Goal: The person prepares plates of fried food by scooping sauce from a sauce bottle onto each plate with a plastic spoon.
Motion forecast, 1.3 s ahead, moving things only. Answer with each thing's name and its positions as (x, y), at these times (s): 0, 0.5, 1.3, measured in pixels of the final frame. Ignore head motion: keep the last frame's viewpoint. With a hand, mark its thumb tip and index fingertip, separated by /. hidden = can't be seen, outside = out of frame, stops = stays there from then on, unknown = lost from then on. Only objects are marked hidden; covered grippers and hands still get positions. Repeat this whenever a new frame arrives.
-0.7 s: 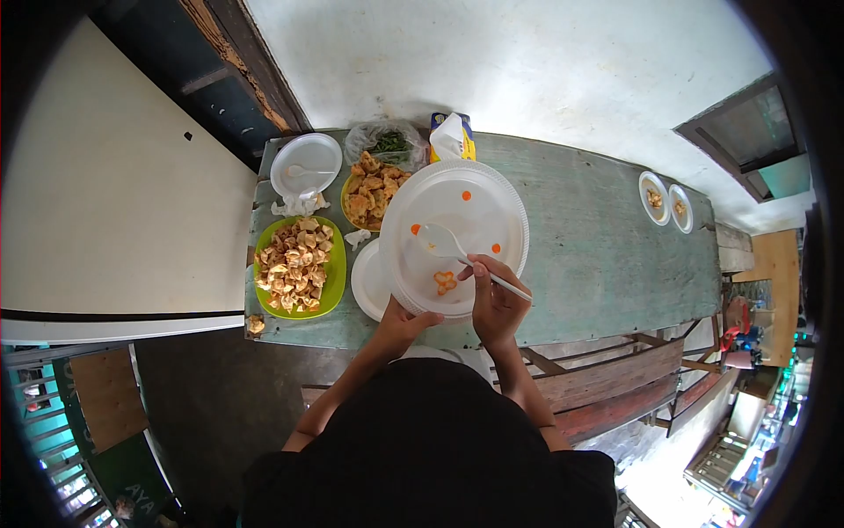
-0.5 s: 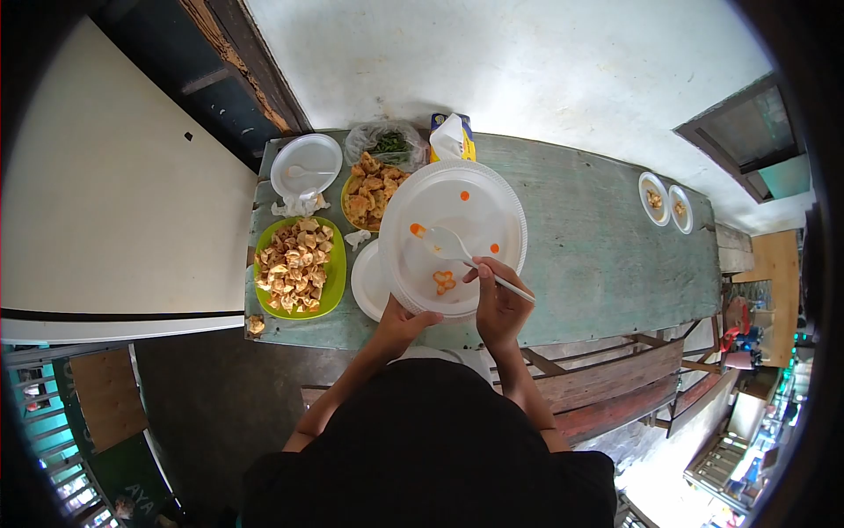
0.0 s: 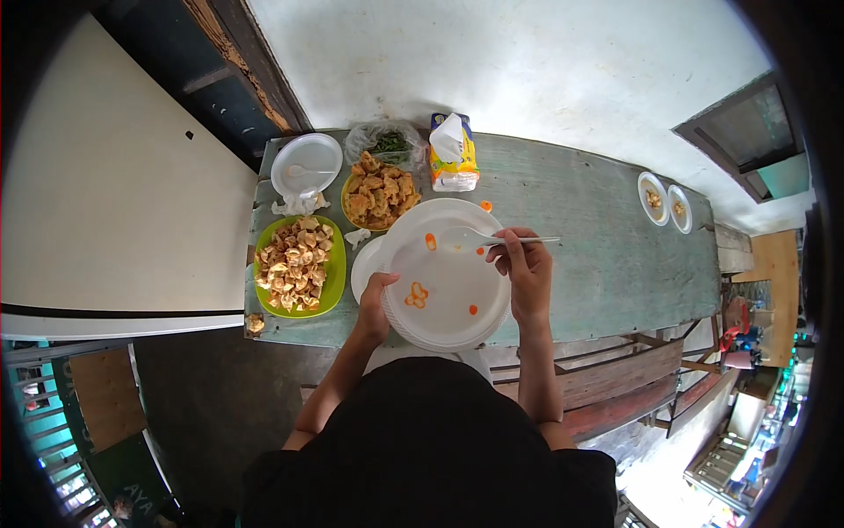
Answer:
white disposable plate with sauce dots: (444, 275) (442, 279) (441, 232)
left hand: (390, 274)/(412, 265) (390, 277)/(408, 270) (417, 288)/(402, 244)
right hand: (510, 233)/(501, 234) (502, 234)/(493, 237) (534, 238)/(516, 236)

